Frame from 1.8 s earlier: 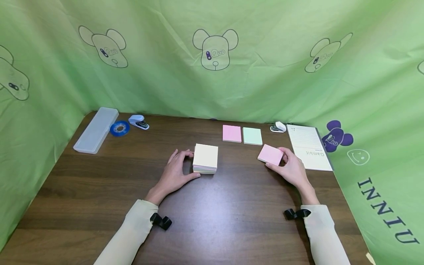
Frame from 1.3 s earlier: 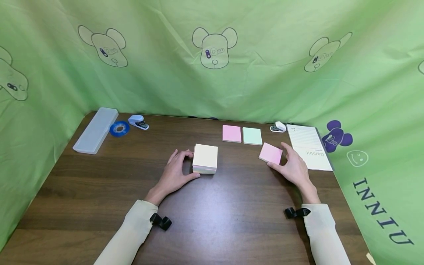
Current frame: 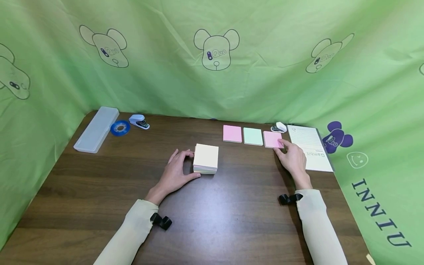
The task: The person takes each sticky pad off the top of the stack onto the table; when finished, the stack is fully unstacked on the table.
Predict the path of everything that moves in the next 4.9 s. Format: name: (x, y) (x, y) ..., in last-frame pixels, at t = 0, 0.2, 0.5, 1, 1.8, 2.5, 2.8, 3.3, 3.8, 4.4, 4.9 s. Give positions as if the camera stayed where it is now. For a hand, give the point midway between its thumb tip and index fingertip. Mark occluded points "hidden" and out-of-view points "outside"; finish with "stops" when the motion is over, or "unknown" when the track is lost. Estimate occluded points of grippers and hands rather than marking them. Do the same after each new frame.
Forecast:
right hand: (282, 144) (282, 144) (282, 144) (281, 144) (273, 142) (262, 143) (254, 145) (244, 150) (229, 157) (215, 160) (212, 157)

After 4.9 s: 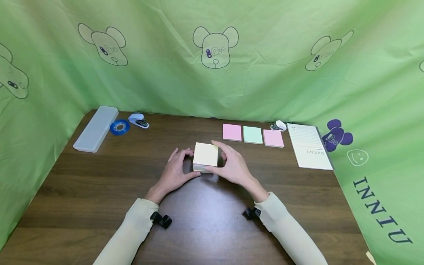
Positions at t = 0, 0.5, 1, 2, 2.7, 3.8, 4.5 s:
pale yellow sticky pad: (205, 154) (206, 154) (207, 154) (208, 155) (210, 155) (216, 154) (225, 151)
right hand: (211, 155) (210, 156) (210, 157) (212, 158) (215, 157) (222, 157) (231, 155)

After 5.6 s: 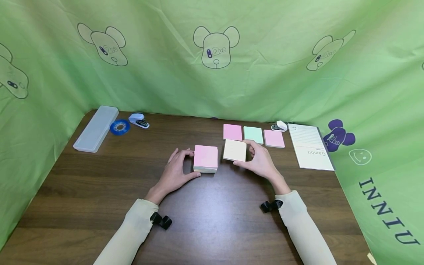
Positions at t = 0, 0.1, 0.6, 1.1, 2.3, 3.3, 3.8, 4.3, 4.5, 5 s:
right hand: (241, 152) (241, 153) (241, 155) (240, 154) (239, 154) (236, 151) (228, 153) (223, 155) (220, 156) (216, 158)

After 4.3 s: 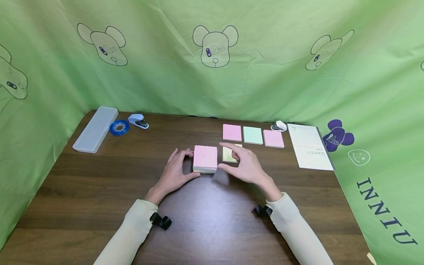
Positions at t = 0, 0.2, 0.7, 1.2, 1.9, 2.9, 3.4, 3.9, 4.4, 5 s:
pink sticky pad: (205, 156) (205, 156) (205, 156) (205, 156) (205, 156) (207, 157) (209, 157) (211, 155) (218, 156) (231, 156)
right hand: (222, 155) (220, 156) (215, 158) (211, 157) (210, 157) (212, 160) (213, 160) (216, 159) (223, 160) (236, 160)

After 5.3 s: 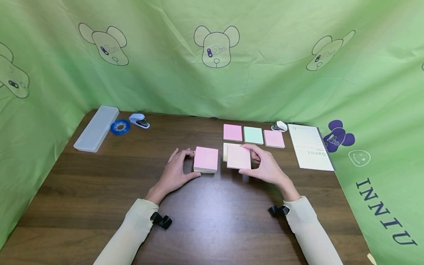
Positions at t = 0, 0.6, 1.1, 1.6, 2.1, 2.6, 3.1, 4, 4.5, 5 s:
pink sticky pad: (239, 157) (249, 156) (255, 156) stops
right hand: (244, 160) (255, 159) (261, 158) (262, 158) (261, 157) (261, 157) (260, 157) (259, 156) (252, 157) (245, 158)

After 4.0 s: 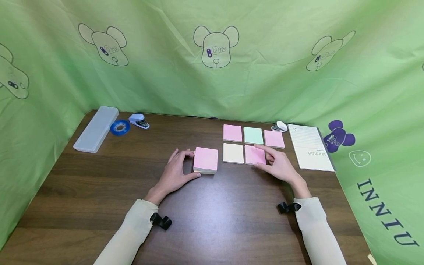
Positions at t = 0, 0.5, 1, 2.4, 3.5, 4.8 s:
right hand: (259, 156) (252, 157) (245, 159) (216, 159) (211, 161) (216, 160)

